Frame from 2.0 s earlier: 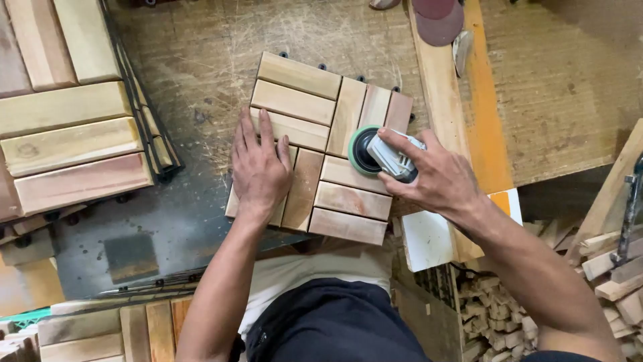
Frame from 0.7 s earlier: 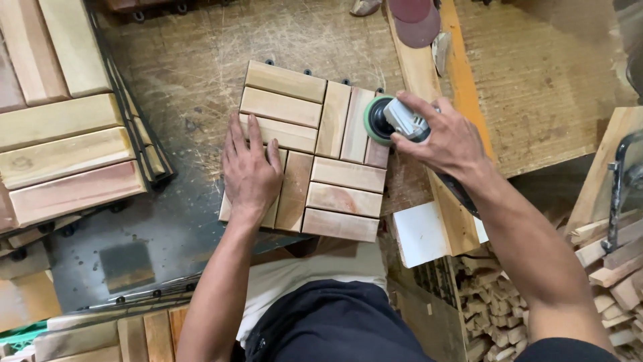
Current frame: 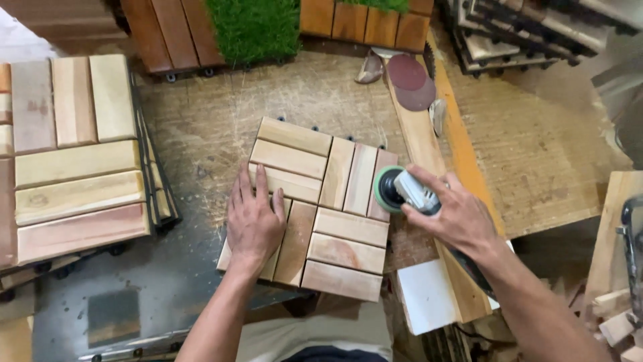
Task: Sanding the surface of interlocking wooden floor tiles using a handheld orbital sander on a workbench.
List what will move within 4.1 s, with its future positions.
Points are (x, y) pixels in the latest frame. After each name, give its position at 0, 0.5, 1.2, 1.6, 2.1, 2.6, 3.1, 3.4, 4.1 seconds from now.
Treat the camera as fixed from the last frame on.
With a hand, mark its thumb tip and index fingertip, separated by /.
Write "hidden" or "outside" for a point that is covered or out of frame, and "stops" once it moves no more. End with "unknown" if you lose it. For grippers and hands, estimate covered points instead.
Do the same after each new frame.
handheld sander with green pad: (422, 198) (419, 219) (404, 217) (396, 211) (415, 204) (376, 217) (331, 199) (301, 184) (276, 161)
left hand: (281, 192)/(261, 168) (281, 188)/(260, 162) (281, 190)/(262, 165) (281, 189)/(262, 165) (279, 188)/(260, 163) (281, 190)/(264, 167) (264, 209)/(243, 184) (252, 217)/(228, 198) (247, 218)/(227, 200)
right hand: (405, 213)/(410, 170) (404, 233)/(406, 187) (388, 231)/(392, 189) (380, 225)/(384, 183) (391, 213)/(401, 163) (360, 236)/(360, 189) (318, 218)/(313, 171) (291, 197)/(283, 154) (261, 175)/(263, 136)

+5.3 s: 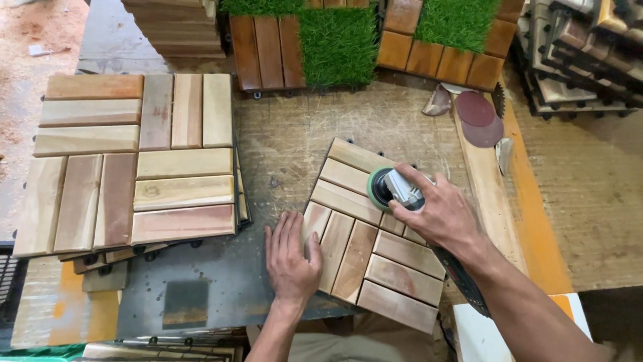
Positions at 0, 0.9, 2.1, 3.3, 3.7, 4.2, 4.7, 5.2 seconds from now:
handheld sander with green pad: (408, 194) (395, 148) (380, 159) (425, 267) (414, 299) (403, 266) (419, 204) (400, 163)
left hand: (313, 237)/(299, 215) (312, 235)/(299, 214) (311, 235)/(299, 214) (341, 220)/(328, 191) (339, 219)/(327, 188) (334, 220)/(326, 195) (346, 225)/(326, 197) (347, 223)/(321, 193)
right hand: (391, 203)/(397, 164) (376, 153)/(390, 120) (364, 166)/(373, 134) (410, 279)/(411, 236) (398, 317)/(402, 265) (393, 282)/(389, 234) (402, 214)/(411, 177) (380, 174)/(393, 139)

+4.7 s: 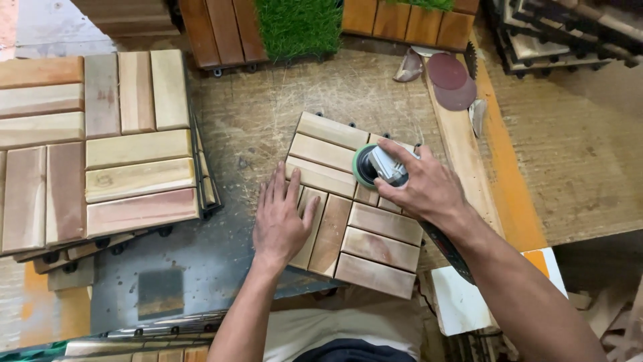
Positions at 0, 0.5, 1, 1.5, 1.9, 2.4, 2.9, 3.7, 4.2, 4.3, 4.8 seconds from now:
handheld sander with green pad: (391, 170) (369, 130) (353, 120) (329, 118) (314, 137) (352, 145) (379, 140) (421, 163) (432, 202) (438, 199) (453, 157)
left hand: (320, 198)/(298, 172) (321, 197)/(292, 168) (322, 195)/(292, 167) (309, 187)/(283, 161) (302, 187)/(274, 158) (318, 192)/(295, 165) (337, 187)/(315, 154) (337, 188)/(315, 154) (339, 189)/(316, 155) (338, 189)/(316, 155) (335, 188)/(316, 149)
right hand: (374, 182)/(382, 143) (349, 142)/(361, 106) (333, 133)/(347, 97) (307, 131)/(321, 95) (296, 150)/(303, 110) (335, 158)/(342, 120) (359, 152)/(370, 115) (403, 172)/(414, 136) (416, 215)/(422, 176) (423, 210)/(428, 172) (437, 162)/(447, 128)

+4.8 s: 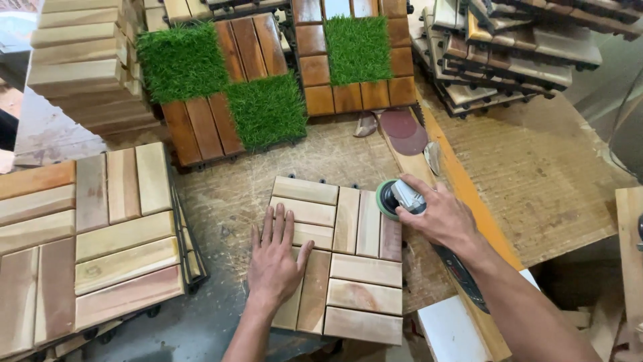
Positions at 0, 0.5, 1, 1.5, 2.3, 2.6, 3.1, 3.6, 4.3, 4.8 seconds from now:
handheld sander with green pad: (411, 200) (414, 229) (423, 273) (393, 286) (358, 217) (359, 188) (308, 202) (270, 256) (300, 318) (369, 294)
left hand: (312, 242)/(289, 209) (312, 243)/(289, 210) (327, 256)/(297, 216) (308, 272)/(285, 238) (298, 335)/(254, 279) (300, 335)/(251, 278) (304, 335)/(250, 278) (215, 339)/(209, 294) (207, 350)/(213, 291) (305, 319)/(261, 273)
right hand: (397, 207)/(402, 175) (402, 238)/(402, 203) (412, 289)/(408, 244) (383, 307)/(376, 256) (347, 230)/(344, 191) (345, 198)/(350, 164) (297, 215)/(297, 180) (262, 277)/(254, 230) (296, 344)/(277, 296) (360, 317)/(353, 265)

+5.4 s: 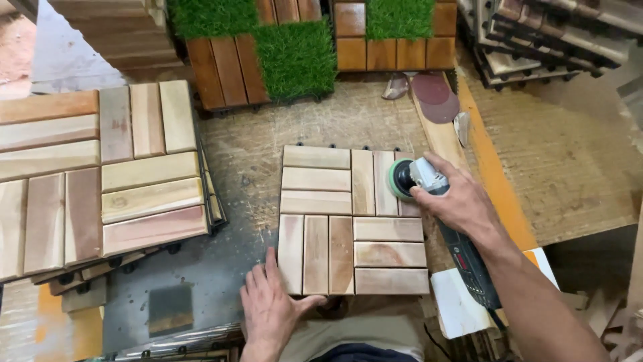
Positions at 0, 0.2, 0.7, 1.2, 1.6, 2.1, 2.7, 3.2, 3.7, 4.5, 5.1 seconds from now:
handheld sander with green pad: (434, 184) (451, 197) (435, 203) (422, 148) (371, 141) (301, 152) (406, 134) (390, 183) (438, 224) (401, 246) (386, 226)
unfinished wooden slat floor tile: (353, 216) (352, 218) (348, 210) (347, 205) stops
left hand: (327, 302)/(266, 250) (339, 307)/(290, 252) (359, 291)/(320, 247) (319, 228)/(273, 201) (314, 226)/(274, 200) (310, 225)/(272, 202) (310, 227)/(270, 203) (305, 226)/(271, 203) (303, 226)/(271, 203) (306, 270)/(285, 238) (314, 279)/(282, 240)
right hand: (416, 190)/(425, 153) (426, 172)/(451, 154) (449, 164)/(412, 160) (399, 156)/(429, 145) (353, 152)/(389, 130) (288, 166)/(315, 142) (388, 143)/(427, 120) (377, 198)/(402, 172) (422, 241)/(449, 209) (389, 271)/(411, 227) (373, 249)/(394, 210)

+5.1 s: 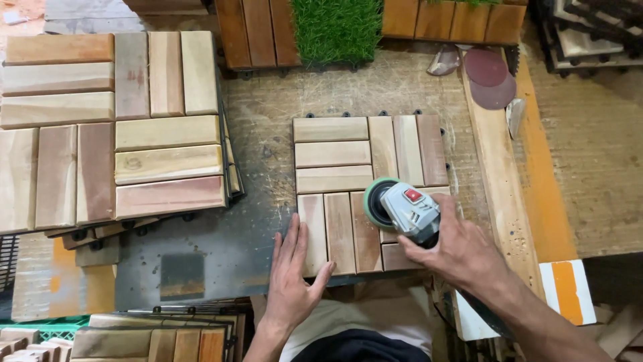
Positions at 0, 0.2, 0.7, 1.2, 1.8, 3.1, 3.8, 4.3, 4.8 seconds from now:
handheld sander with green pad: (417, 219) (406, 224) (376, 262) (352, 259) (426, 267) (502, 236) (491, 179) (482, 147) (477, 117)
left hand: (332, 265)/(303, 222) (329, 260)/(301, 218) (286, 239)/(287, 200) (250, 251)/(276, 203) (329, 236)/(307, 198) (362, 238)/(331, 188) stops
right hand: (401, 243)/(428, 203) (391, 246)/(418, 207) (369, 295)/(386, 239) (347, 293)/(365, 234) (413, 295)/(439, 251) (482, 253)/(517, 226) (473, 192)/(507, 170) (462, 161)/(500, 138) (456, 127)/(492, 109)

